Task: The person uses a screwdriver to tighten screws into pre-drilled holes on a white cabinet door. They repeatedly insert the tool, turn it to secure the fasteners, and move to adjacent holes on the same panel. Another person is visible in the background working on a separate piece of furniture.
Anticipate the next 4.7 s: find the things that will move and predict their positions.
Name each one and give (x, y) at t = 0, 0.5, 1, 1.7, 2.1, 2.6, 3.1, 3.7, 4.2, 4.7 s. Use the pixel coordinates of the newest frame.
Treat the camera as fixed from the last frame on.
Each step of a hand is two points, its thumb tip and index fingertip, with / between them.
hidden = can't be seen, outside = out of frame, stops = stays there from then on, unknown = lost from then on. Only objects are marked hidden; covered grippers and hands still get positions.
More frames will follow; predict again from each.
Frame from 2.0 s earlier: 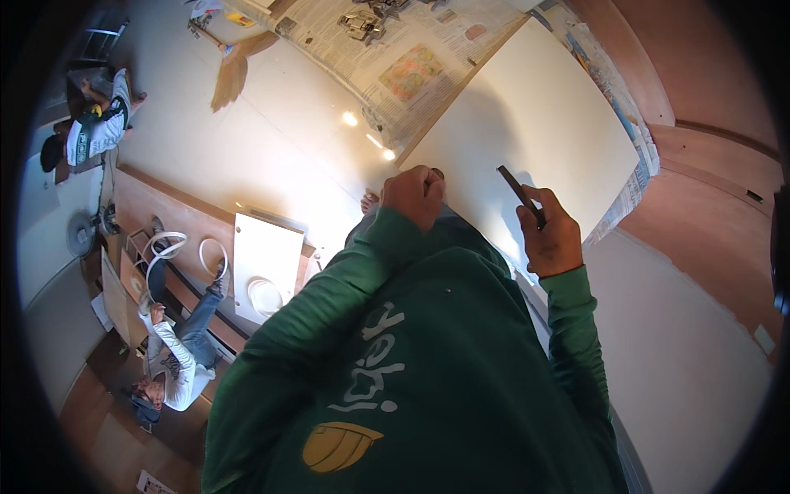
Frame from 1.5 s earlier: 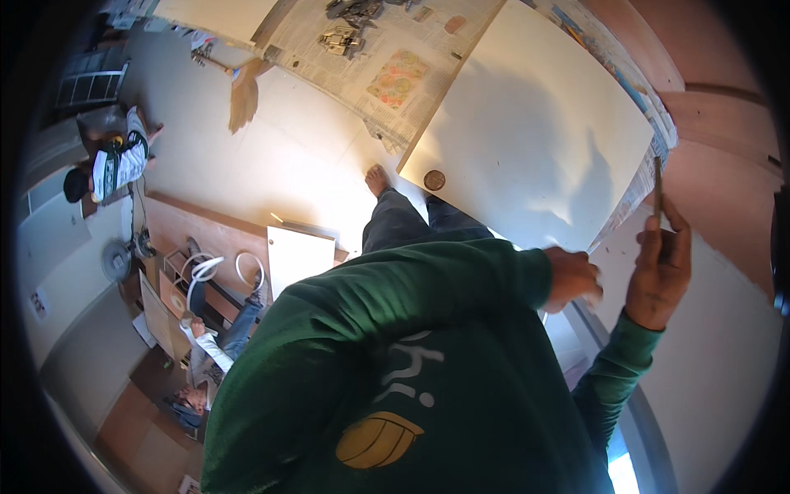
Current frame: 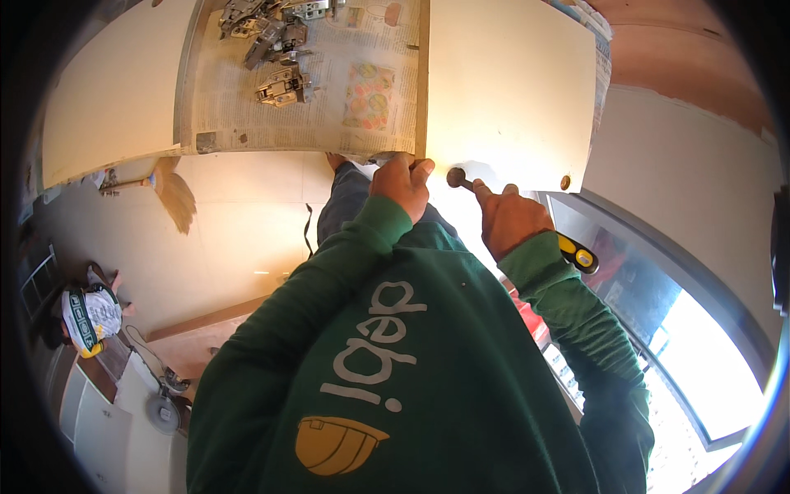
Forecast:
metal file with black and yellow handle: (527, 226) (534, 194) (534, 200) (539, 179) (540, 188) (540, 191) (532, 206) (522, 227) (498, 247) (467, 257)
left hand: (427, 161)/(418, 165) (427, 158)/(415, 162) (429, 149)/(417, 156) (426, 148)/(414, 152) (426, 148)/(414, 153) (425, 151)/(414, 157) (436, 171)/(426, 177) (435, 175)/(424, 177) (431, 178)/(418, 184) (424, 177)/(407, 183)
right hand: (494, 205)/(485, 189) (494, 183)/(489, 172) (498, 188)/(484, 172) (496, 176)/(494, 164) (497, 180)/(484, 164) (501, 181)/(492, 167) (493, 197)/(486, 172) (485, 206)/(486, 190) (472, 210)/(474, 200) (461, 224)/(464, 206)

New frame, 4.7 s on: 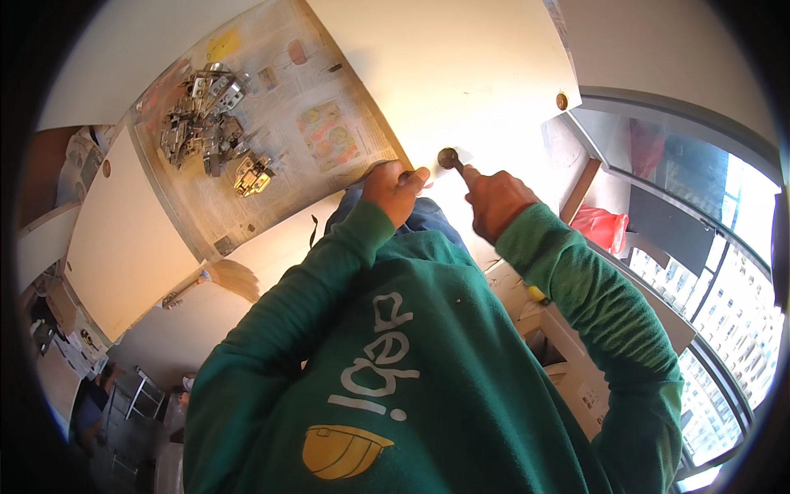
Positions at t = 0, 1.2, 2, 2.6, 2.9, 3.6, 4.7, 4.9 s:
metal file with black and yellow handle: (499, 227) (478, 243) (501, 238) (529, 170) (524, 186) (521, 146) (545, 210) (535, 241)
left hand: (425, 172)/(414, 183) (426, 191)/(411, 209) (422, 193)/(404, 211) (422, 192)/(403, 209) (421, 191)/(402, 207) (422, 185)/(402, 202) (438, 174)/(436, 169) (430, 172)/(425, 169)
right hand: (478, 200)/(475, 179) (461, 201)/(462, 198) (471, 211)/(469, 184) (500, 179)/(485, 178) (495, 179)/(473, 174) (491, 166)/(475, 162) (527, 202)/(513, 188) (520, 232)/(514, 220)

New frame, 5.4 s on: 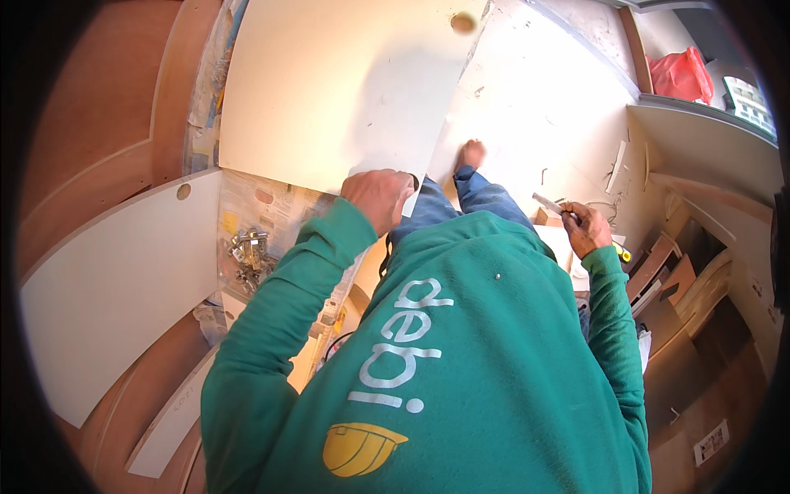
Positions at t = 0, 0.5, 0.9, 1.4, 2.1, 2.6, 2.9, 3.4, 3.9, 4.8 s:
metal file with black and yellow handle: (583, 225) (586, 220) (582, 228) (586, 206) (458, 248) (461, 255) (461, 258) (461, 257) (459, 260) (462, 253)
left hand: (408, 191)/(404, 190) (403, 194)/(400, 188) (362, 98)/(352, 110) (361, 50)/(358, 53) (413, 206)/(426, 217) (423, 211)/(430, 221) stops
right hand: (565, 215)/(562, 211) (575, 208)/(573, 205) (573, 219)/(570, 219) (577, 195)/(577, 164) (444, 222)/(430, 195) (437, 214)/(435, 201) (436, 217)/(433, 201) (437, 217)/(433, 197) (434, 219)/(434, 205) (433, 218)/(440, 212)

